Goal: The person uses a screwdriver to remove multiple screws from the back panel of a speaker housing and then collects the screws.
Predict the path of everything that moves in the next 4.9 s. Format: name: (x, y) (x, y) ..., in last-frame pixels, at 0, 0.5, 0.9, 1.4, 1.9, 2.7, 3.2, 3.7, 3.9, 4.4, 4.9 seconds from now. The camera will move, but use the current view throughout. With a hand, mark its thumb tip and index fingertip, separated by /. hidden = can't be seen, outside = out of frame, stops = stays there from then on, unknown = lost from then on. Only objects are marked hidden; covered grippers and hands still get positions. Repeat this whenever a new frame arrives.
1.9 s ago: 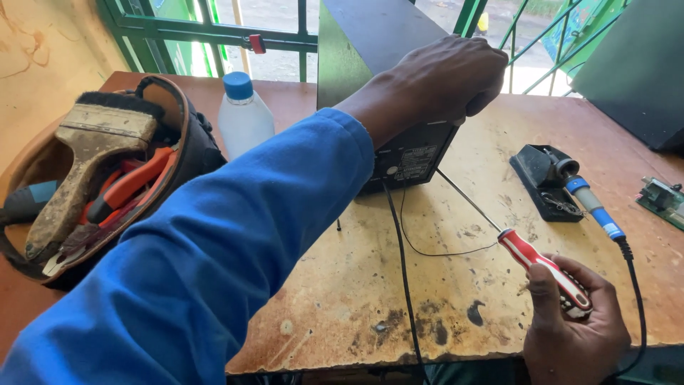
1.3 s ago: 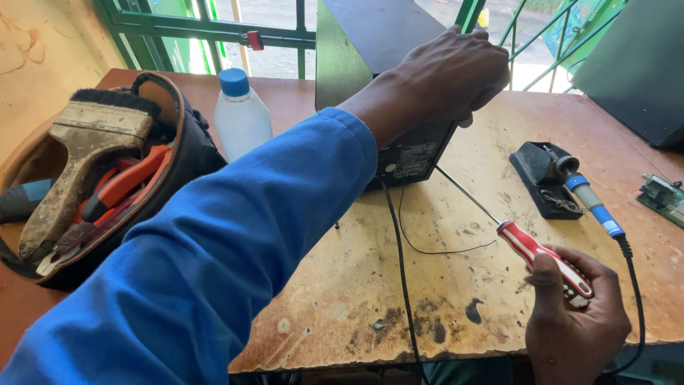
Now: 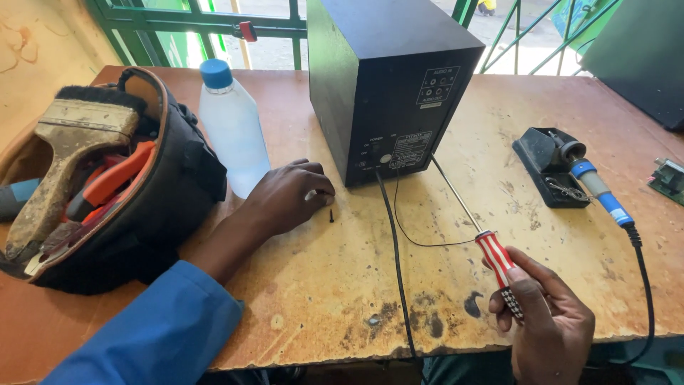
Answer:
screwdriver with stars-and-stripes handle: (485, 238) (481, 242) (469, 248) (492, 239) (504, 237) (507, 236) (506, 237) (509, 238) (512, 239) (516, 237) (519, 239)
left hand: (332, 198)/(335, 197) (364, 176)/(365, 178) (451, 115)/(463, 106) (470, 113)/(466, 105) (465, 116)/(456, 116) (471, 113)/(455, 125) (470, 121)/(456, 136) (454, 145)/(439, 156) (453, 142)/(440, 157) (454, 154)/(443, 157) (454, 147)/(444, 157)
right hand: (513, 273)/(512, 249) (498, 271)/(503, 251) (476, 281)/(490, 258) (495, 271)/(518, 246) (571, 259)/(551, 265) (545, 268)/(573, 275) (561, 271)/(571, 271) (547, 271)/(575, 275) (568, 264)/(574, 276) (573, 265)/(585, 274) (563, 264)/(592, 277)

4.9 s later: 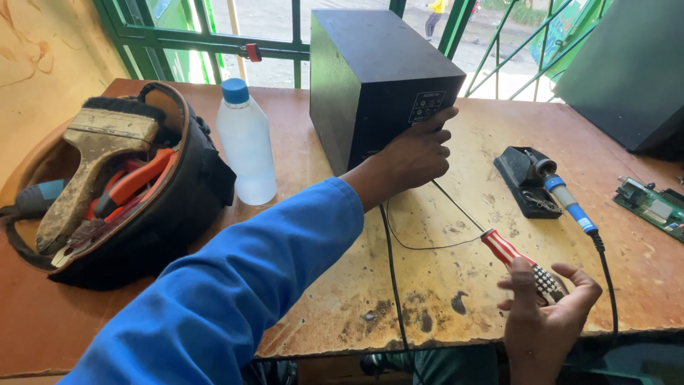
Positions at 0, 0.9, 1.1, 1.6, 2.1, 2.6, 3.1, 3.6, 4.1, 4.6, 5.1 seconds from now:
screwdriver with stars-and-stripes handle: (491, 237) (493, 256) (488, 256) (477, 253) (452, 250) (450, 244) (446, 244) (430, 241) (442, 246) stops
left hand: (436, 159)/(427, 168) (435, 164)/(430, 172) (435, 163)/(437, 158) (447, 190)/(441, 200) (314, 207)/(308, 215) (318, 216)/(311, 214) (326, 216)/(317, 210) (334, 214)/(328, 210) (387, 205)/(405, 206) (430, 226)/(421, 233) (425, 218)/(421, 228)
right hand: (526, 258)/(551, 269) (517, 280)/(540, 279) (513, 279)/(532, 280) (497, 278)/(512, 273) (473, 273)/(477, 262) (469, 267)/(476, 257) (453, 274)/(465, 257) (432, 272)/(438, 258) (453, 269)/(465, 262) (484, 260)/(476, 267) (477, 260)/(478, 267)

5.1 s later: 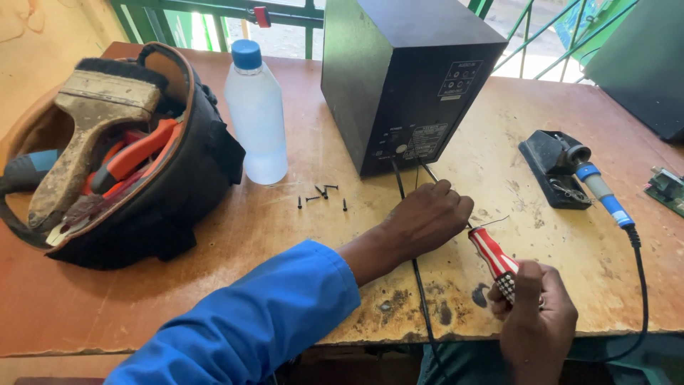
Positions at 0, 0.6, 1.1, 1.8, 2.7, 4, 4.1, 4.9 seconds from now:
screwdriver with stars-and-stripes handle: (477, 234) (489, 229) (494, 227) (503, 228) (500, 227) (500, 230) stops
left hand: (452, 206)/(448, 217) (428, 166)/(430, 173) (430, 160)/(430, 171) (431, 157)/(433, 162) stops
right hand: (516, 256)/(513, 263) (533, 252)/(551, 260) (528, 254)/(556, 261) (529, 260)/(567, 262) (548, 246)/(564, 255) (539, 246)/(546, 259) (536, 245)/(539, 260) (539, 250)/(558, 260)

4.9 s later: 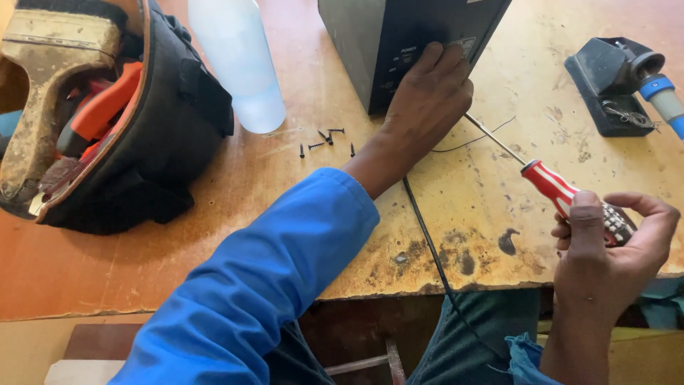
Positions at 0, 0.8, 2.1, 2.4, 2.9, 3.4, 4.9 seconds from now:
screwdriver with stars-and-stripes handle: (532, 170) (529, 173) (533, 173) (535, 172) (549, 177) (573, 179) (439, 199)
left hand: (448, 83)/(451, 92) (445, 85)/(450, 95) (445, 90)/(449, 97) (444, 88)/(448, 103) (440, 80)/(442, 100) (450, 76)/(452, 105) (335, 123)/(340, 126)
right hand: (587, 190)/(610, 201) (592, 188)/(607, 201) (593, 191)/(615, 201) (597, 195)/(625, 200) (602, 212)/(642, 216) (631, 217)/(623, 220) (450, 243)/(474, 222)

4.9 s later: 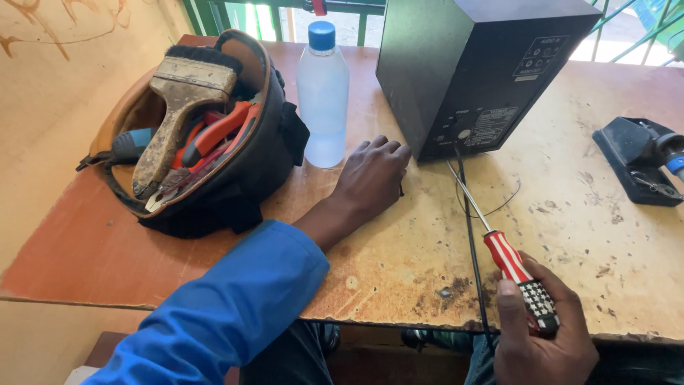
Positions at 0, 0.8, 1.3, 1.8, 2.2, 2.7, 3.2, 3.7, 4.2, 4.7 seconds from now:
screwdriver with stars-and-stripes handle: (494, 238) (497, 238) (482, 242) (500, 235) (504, 230) (509, 230) (513, 224) (520, 222) (521, 221) (523, 227)
left hand: (390, 168)/(396, 171) (430, 157)/(410, 151) (438, 156)/(413, 146) (433, 150)/(413, 146) (430, 152)/(414, 146) (440, 148)/(441, 161) (445, 145)/(444, 157) stops
right hand: (505, 277)/(525, 262) (507, 278)/(527, 261) (479, 289)/(500, 268) (532, 264)/(528, 265) (523, 268)/(545, 253) (543, 263)/(575, 257) (550, 254)/(579, 258) (540, 259)/(602, 255) (560, 254)/(596, 253) (570, 253)/(596, 249)

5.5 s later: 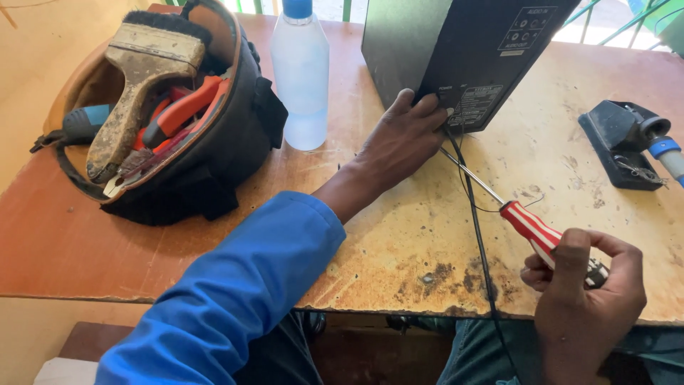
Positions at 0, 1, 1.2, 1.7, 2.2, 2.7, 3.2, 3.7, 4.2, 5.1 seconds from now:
screwdriver with stars-and-stripes handle: (510, 210) (499, 217) (498, 216) (496, 221) (561, 247) (531, 171) (479, 152) (472, 149) stops
small black screw: hidden hidden hidden hidden hidden hidden (387, 169) hidden hidden (384, 137)
small black screw: hidden hidden hidden hidden hidden hidden (370, 147) (370, 147) (369, 156) (372, 166)
left hand: (432, 134)/(429, 144) (429, 133)/(427, 146) (433, 134)/(427, 146) (427, 133)/(427, 145) (441, 128)/(436, 142) (434, 129)/(432, 144) (365, 138)/(351, 144) (338, 171)/(340, 170) (347, 164)/(354, 161) (350, 153)/(359, 146)
right hand: (566, 233)/(588, 237) (534, 242)/(584, 245) (533, 247)/(577, 250) (535, 247)/(548, 241) (622, 278)/(633, 280) (549, 188)/(573, 195) (482, 147)/(500, 153) (376, 172)/(374, 146) (372, 160)/(374, 157) (390, 139)/(378, 141)

